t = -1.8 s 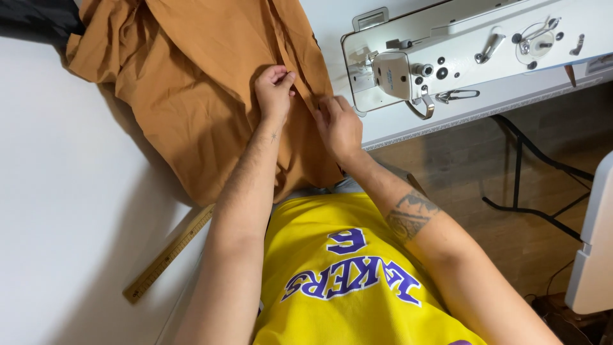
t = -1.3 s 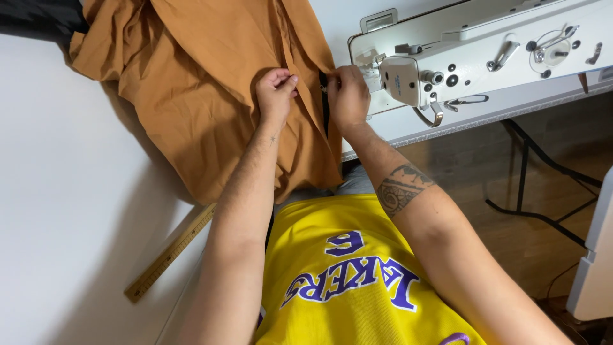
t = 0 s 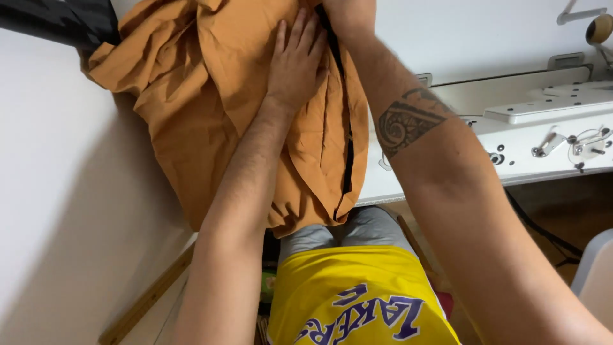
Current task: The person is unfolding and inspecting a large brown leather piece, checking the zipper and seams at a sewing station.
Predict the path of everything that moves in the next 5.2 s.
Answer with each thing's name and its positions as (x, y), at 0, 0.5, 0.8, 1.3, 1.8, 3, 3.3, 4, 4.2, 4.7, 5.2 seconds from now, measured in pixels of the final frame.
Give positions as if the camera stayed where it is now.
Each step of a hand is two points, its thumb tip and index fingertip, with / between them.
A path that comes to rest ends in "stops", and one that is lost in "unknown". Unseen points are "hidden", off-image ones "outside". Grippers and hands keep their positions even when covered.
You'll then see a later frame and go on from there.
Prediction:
brown garment with black zipper: (244, 103) (243, 93) (236, 94) (245, 98) (246, 96) (251, 119) (252, 123) (258, 117) (251, 112) (247, 112) (252, 109)
left hand: (330, 64)/(327, 28) (330, 48)/(326, 18) (335, 11)/(341, 8) (339, 89)/(330, 43) unknown

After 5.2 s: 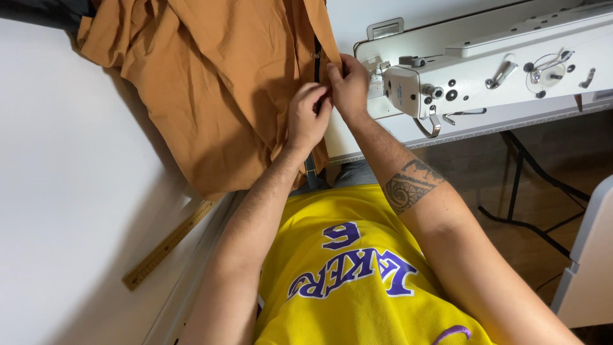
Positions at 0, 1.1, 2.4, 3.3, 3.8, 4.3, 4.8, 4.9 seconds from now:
brown garment with black zipper: (222, 75) (218, 75) (216, 76) (222, 82) (219, 77) (215, 67) (210, 60) (210, 60)
left hand: (324, 97)/(329, 86) (289, 60)/(281, 49) (292, 106)/(295, 91) (315, 61)/(299, 59) (291, 69)/(292, 71) (277, 67)/(273, 63) (259, 69)/(257, 68) (255, 72)/(255, 71)
right hand: (333, 65)/(330, 58) (329, 59)/(333, 54) (329, 63)/(333, 55) (334, 69)/(338, 61) (332, 63)/(332, 56) (296, 71)/(298, 64) (286, 80)/(284, 72) (285, 80)/(282, 72)

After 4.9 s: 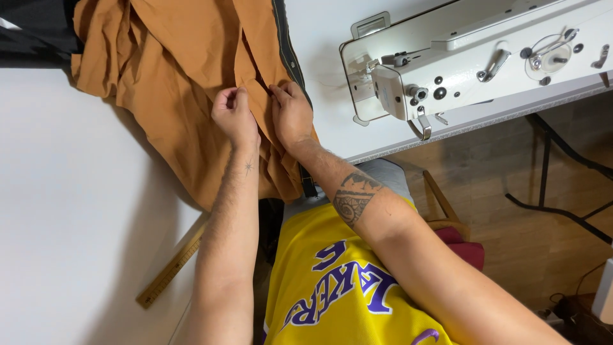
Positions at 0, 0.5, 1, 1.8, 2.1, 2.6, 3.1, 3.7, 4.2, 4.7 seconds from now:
brown garment with black zipper: (196, 84) (195, 84) (195, 86) (201, 92) (203, 94) (202, 95) (201, 97) (196, 98) (194, 96) (191, 97)
left hand: (243, 90)/(243, 89) (240, 90)/(238, 90) (234, 94)/(232, 93) (236, 93)/(237, 96) (239, 92)/(239, 96) (240, 93)/(240, 97) (238, 94)/(239, 98) (229, 98)/(228, 102) (225, 99)/(224, 102) (216, 104)/(217, 106)
right hand: (274, 95)/(270, 87) (276, 100)/(266, 86) (289, 104)/(284, 88) (317, 81)/(316, 73) (315, 90)/(318, 78) (314, 91)/(317, 83) (307, 68)/(308, 62) (313, 61)/(312, 62) (281, 80)/(281, 83) (257, 100)/(251, 90)

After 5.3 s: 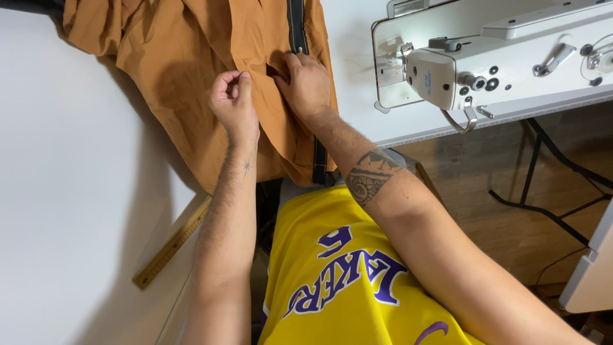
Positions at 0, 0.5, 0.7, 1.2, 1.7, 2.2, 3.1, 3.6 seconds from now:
brown garment with black zipper: (206, 67) (206, 69) (208, 69) (211, 69) (217, 68) (219, 69) (228, 72) (238, 55)
left hand: (245, 74)/(245, 79) (259, 77)/(246, 70) (254, 71)/(252, 72) (271, 66)/(268, 66) (290, 70)/(287, 64) (293, 73)/(300, 62) (325, 69)/(325, 56) (334, 52)/(333, 52)
right hand: (278, 76)/(287, 64) (290, 63)/(288, 57) (290, 60)/(288, 57) (293, 65)/(290, 63) (299, 68)/(296, 60) (299, 70)/(301, 59) (323, 56)/(319, 59) (324, 60)/(320, 57)

